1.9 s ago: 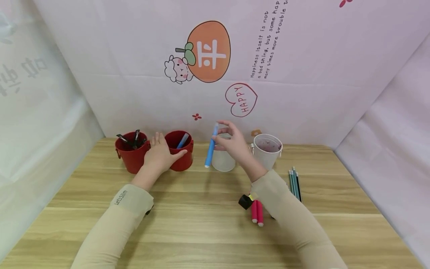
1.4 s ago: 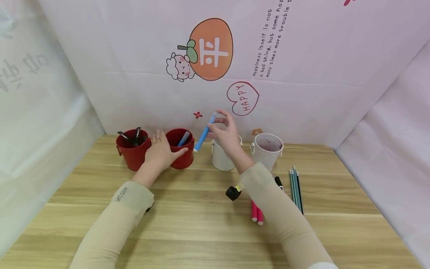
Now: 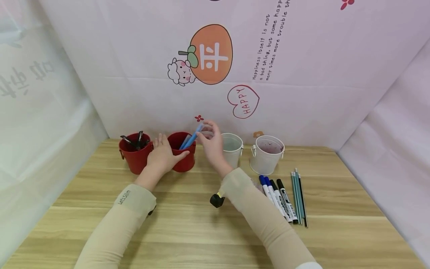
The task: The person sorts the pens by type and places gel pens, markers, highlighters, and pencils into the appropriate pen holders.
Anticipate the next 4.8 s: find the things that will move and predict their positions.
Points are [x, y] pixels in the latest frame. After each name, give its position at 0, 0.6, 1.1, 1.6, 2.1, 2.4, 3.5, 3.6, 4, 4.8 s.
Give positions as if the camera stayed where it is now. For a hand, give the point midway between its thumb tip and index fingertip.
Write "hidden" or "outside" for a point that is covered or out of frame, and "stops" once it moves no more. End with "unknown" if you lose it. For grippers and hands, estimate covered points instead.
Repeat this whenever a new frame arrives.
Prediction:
right hand: [203, 128] [201, 135] [202, 135] [203, 143] [209, 154] [215, 161] [248, 176] [250, 176] [256, 178] [257, 181]

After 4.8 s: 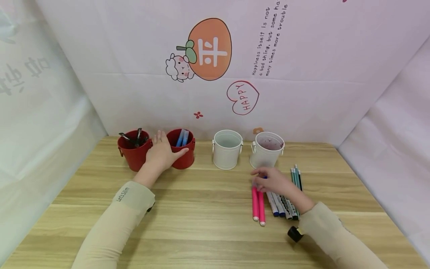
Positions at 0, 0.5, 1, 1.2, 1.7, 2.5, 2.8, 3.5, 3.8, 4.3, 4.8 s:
pink highlighter: [255, 202] [253, 201] [250, 202] [250, 201] [249, 201] [250, 200] [251, 197] [252, 190] [253, 182] [252, 172] [243, 162]
right hand: [256, 178] [253, 177] [248, 183] [248, 184] [244, 188] [245, 187] [246, 183] [248, 173] [249, 166] [250, 156] [243, 147]

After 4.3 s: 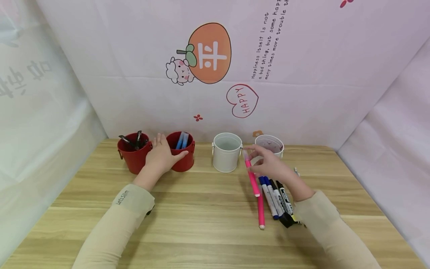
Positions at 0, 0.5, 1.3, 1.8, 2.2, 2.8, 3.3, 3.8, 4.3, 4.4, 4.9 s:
pink highlighter: [251, 174] [242, 165] [224, 151] [210, 138] [205, 132] [196, 134] [173, 144] stops
right hand: [250, 159] [243, 149] [230, 134] [220, 123] [218, 120] [210, 123] [196, 131] [199, 132] [206, 132] [206, 133] [212, 140]

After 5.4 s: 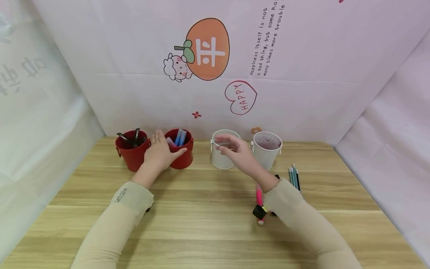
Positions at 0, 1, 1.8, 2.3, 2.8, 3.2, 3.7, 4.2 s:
right hand: [222, 143] [243, 163] [254, 176] [259, 179] [259, 182] [255, 184] [250, 188] [249, 190]

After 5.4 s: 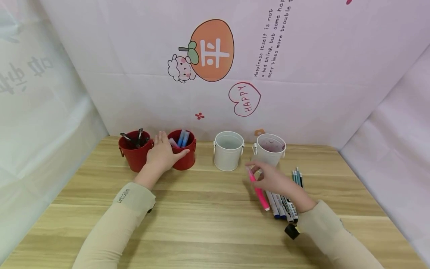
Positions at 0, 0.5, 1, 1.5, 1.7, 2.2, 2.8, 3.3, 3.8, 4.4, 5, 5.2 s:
pink highlighter: [258, 190] [254, 177] [242, 161] [230, 151] [224, 146] [210, 137] [198, 132] [194, 137] [189, 142] stops
right hand: [253, 174] [250, 161] [244, 146] [233, 135] [230, 132] [220, 124] [213, 122] [205, 126] [196, 132] [200, 138] [202, 138] [205, 138]

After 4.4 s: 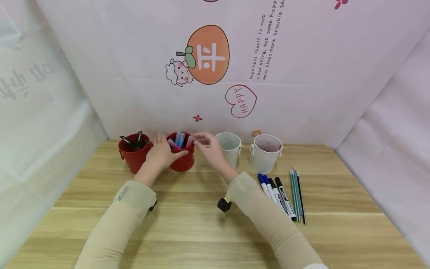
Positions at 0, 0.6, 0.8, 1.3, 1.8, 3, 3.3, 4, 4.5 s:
left hand: [178, 143] [184, 128] [187, 128] [200, 136] [217, 141] [228, 141] stops
right hand: [198, 139] [200, 139] [203, 139] [218, 145] [236, 151] [258, 169] [261, 172] [262, 173] [261, 175]

